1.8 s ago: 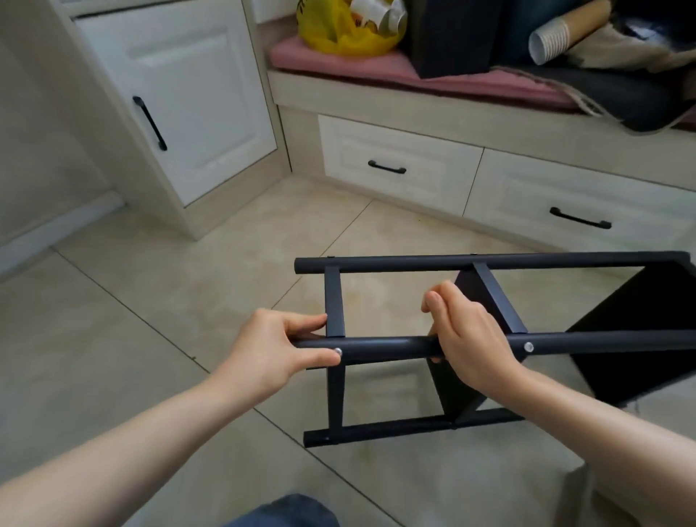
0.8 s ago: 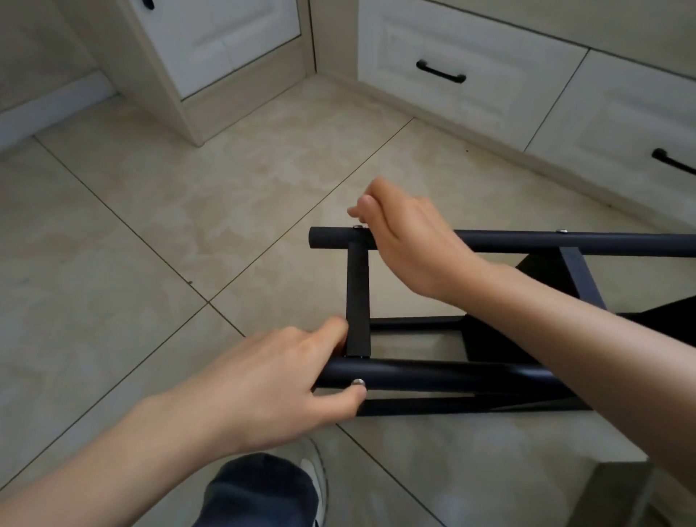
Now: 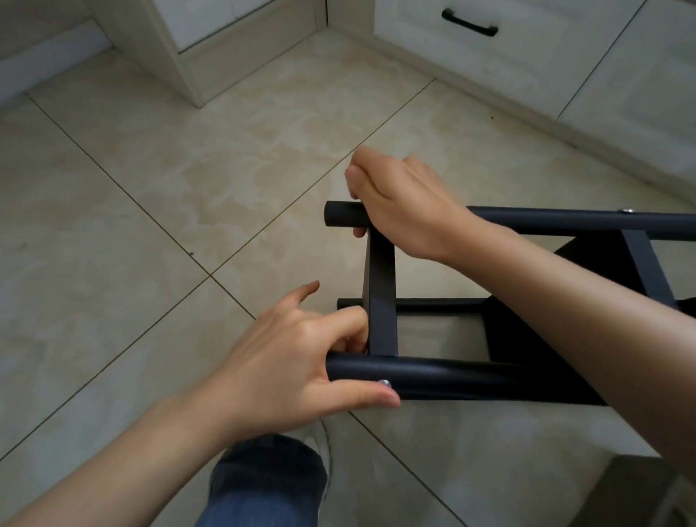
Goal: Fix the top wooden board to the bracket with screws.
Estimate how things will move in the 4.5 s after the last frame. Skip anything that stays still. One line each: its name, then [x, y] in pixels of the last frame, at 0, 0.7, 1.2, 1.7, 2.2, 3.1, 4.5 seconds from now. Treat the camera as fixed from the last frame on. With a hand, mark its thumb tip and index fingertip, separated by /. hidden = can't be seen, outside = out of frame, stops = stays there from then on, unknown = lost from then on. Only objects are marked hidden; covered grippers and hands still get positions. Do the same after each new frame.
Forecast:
black three-tier shelf rack: [555, 310] [556, 322] [563, 321] [568, 320] [573, 321] [584, 304] [573, 314]
left hand: [400, 396]/[344, 358] [394, 399]/[346, 368] [394, 394]/[352, 344] [398, 394]/[372, 281] [391, 409]/[344, 395] [387, 389]/[351, 378] [394, 369]/[396, 292]
right hand: [351, 164]/[362, 192] [349, 170]/[362, 198] [349, 170]/[362, 198] [350, 174]/[367, 197] [365, 275]/[364, 285] [371, 238]/[384, 272] [360, 170]/[377, 197]

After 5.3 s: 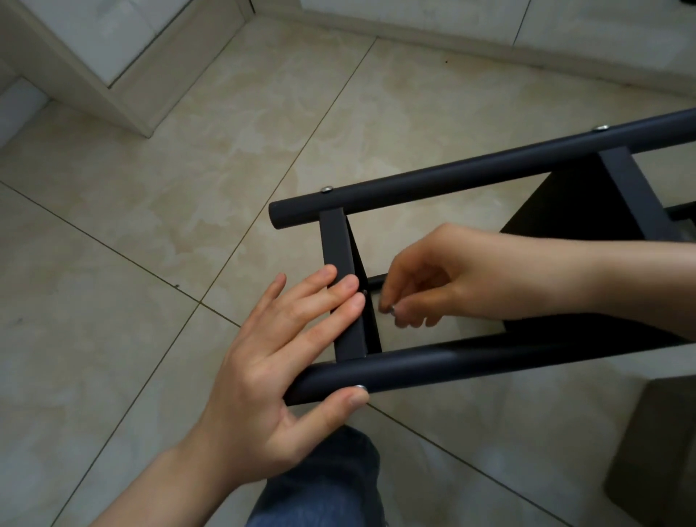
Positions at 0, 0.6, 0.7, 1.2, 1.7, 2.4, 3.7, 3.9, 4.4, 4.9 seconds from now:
black three-tier shelf rack: [555, 261] [554, 255] [551, 256] [551, 256] [551, 253] [530, 260] [512, 259] [513, 257] [514, 255] [509, 256]
right hand: [387, 312]/[378, 311] [358, 331]/[349, 339] [358, 335]/[347, 339] [362, 340]/[350, 344] [356, 338]/[353, 353] [350, 343]/[370, 361] [349, 342]/[356, 367] [356, 346]/[363, 361] [361, 347]/[355, 361] [354, 344]/[356, 358]

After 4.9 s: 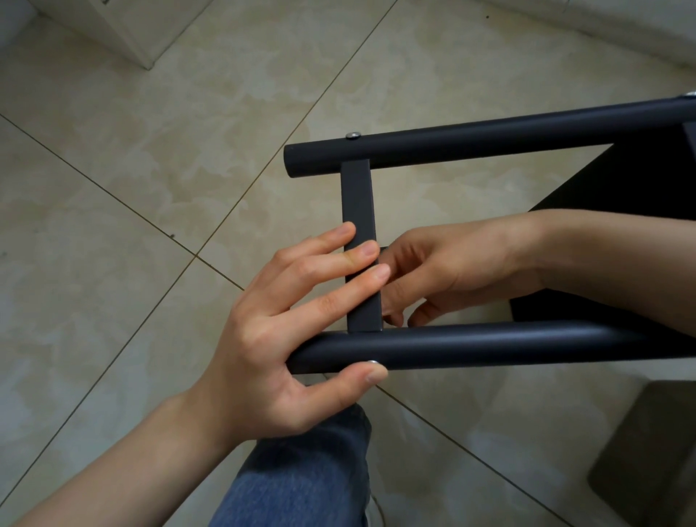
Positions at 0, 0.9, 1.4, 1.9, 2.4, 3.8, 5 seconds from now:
black three-tier shelf rack: [571, 231] [575, 234] [571, 236] [614, 244] outside outside hidden
left hand: [385, 333]/[372, 258] [385, 333]/[372, 258] [388, 333]/[370, 258] [388, 347]/[376, 258] [365, 357]/[395, 252] outside unknown
right hand: [366, 315]/[365, 330] [371, 319]/[361, 338] [364, 313]/[358, 331] [359, 309]/[358, 326] [409, 332]/[387, 345] [663, 72]/[578, 45] unknown

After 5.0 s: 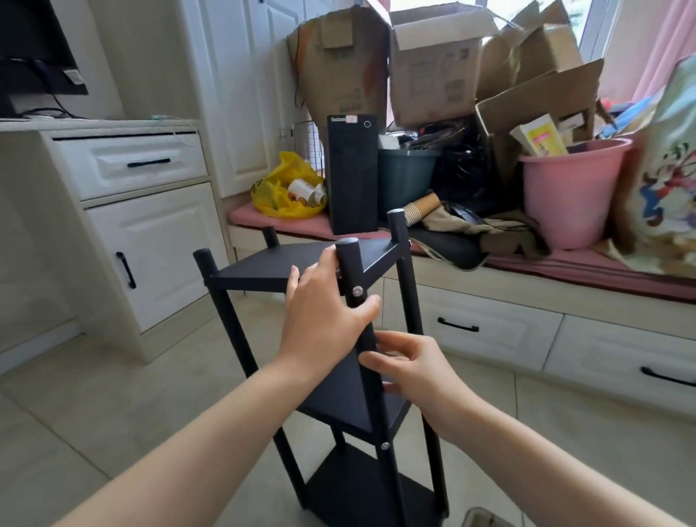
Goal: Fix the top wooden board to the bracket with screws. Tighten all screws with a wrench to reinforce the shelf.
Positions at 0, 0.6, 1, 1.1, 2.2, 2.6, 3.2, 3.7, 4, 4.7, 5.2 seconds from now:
black three-tier shelf rack: [343, 380] [343, 382] [338, 380] [337, 385] [393, 401] [388, 419] [376, 412] [380, 409] [376, 401] [386, 407] [395, 412]
left hand: [377, 290]/[355, 258] [338, 345]/[329, 282] [340, 354]/[301, 290] [341, 365]/[297, 298] [340, 390]/[340, 378] [336, 387]/[339, 376] [337, 334]/[336, 308] [353, 338]/[337, 291] [437, 402]/[429, 381] [431, 368]/[429, 364] [442, 372]/[440, 365]
right hand: [362, 356]/[352, 336] [409, 349]/[405, 349] [408, 339]/[400, 321] [407, 336]/[399, 321] [446, 392]/[442, 373] [446, 381]/[442, 361] [446, 328]/[444, 309] [435, 312]/[431, 291] [423, 307]/[434, 270] [467, 436]/[465, 439] outside

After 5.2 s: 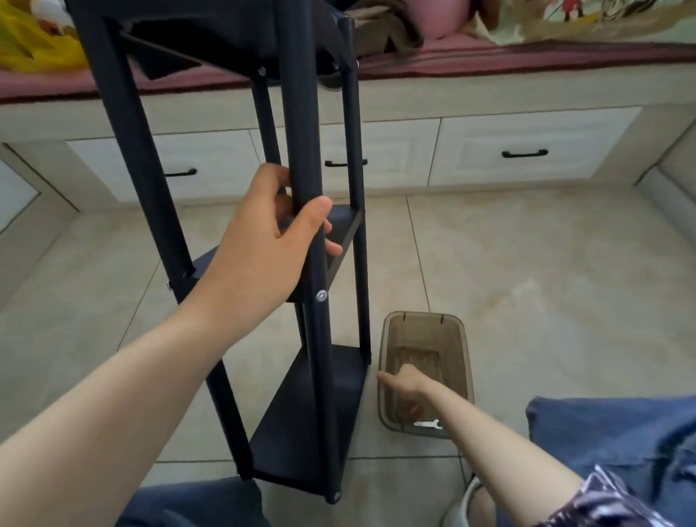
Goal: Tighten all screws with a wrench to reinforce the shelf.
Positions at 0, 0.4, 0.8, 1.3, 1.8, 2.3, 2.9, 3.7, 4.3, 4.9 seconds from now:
black three-tier shelf rack: [277, 261] [285, 258] [292, 256] [291, 257] [266, 262] [242, 265] [240, 243] [214, 246] [239, 258] [228, 258]
small silver wrench: [427, 424] [427, 424] hidden hidden hidden [313, 195] outside outside hidden outside
left hand: [321, 190]/[316, 181] [319, 192]/[313, 186] [301, 193]/[298, 189] [307, 201]/[302, 199] [302, 202]/[298, 202] [285, 197]/[274, 194] [245, 203]/[226, 193] [189, 213]/[159, 200] [208, 236]/[182, 220] [187, 230]/[165, 204]
right hand: [379, 373]/[401, 375] [391, 389]/[399, 396] [412, 429]/[404, 424] [406, 419]/[399, 416] [386, 335]/[383, 334] [357, 210]/[334, 210] [284, 145]/[267, 165] [178, 99]/[157, 120] [195, 120]/[198, 157] [186, 108]/[164, 126]

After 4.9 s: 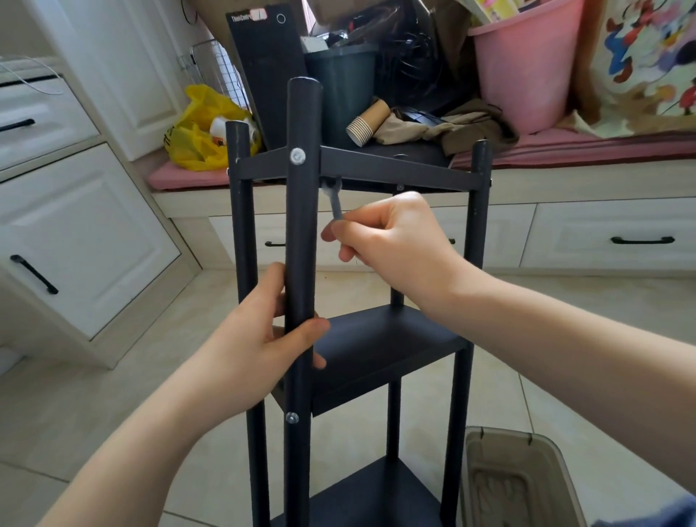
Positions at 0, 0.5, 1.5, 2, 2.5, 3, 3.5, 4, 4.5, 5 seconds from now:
black three-tier shelf rack: [353, 348] [354, 349] [370, 358] [369, 360] [371, 361] [371, 361] [375, 361] stops
small silver wrench: [334, 199] [342, 189] [349, 198] [328, 196] [320, 195] [340, 201] [333, 196] [323, 196] [327, 197] [339, 201]
left hand: [323, 318]/[311, 296] [339, 285]/[335, 291] [338, 291]/[329, 297] [329, 296]/[324, 301] [332, 294]/[323, 300] [329, 291]/[323, 303] [331, 302]/[322, 303] [334, 291]/[324, 302] [340, 290]/[329, 302] [332, 302]/[321, 302]
right hand: [339, 223]/[321, 237] [342, 204]/[329, 225] [349, 217]/[335, 229] [325, 209]/[320, 237] [313, 205]/[310, 223] [337, 224]/[324, 243] [327, 217]/[317, 238] [315, 209]/[322, 237] [320, 212]/[326, 246] [333, 223]/[333, 249]

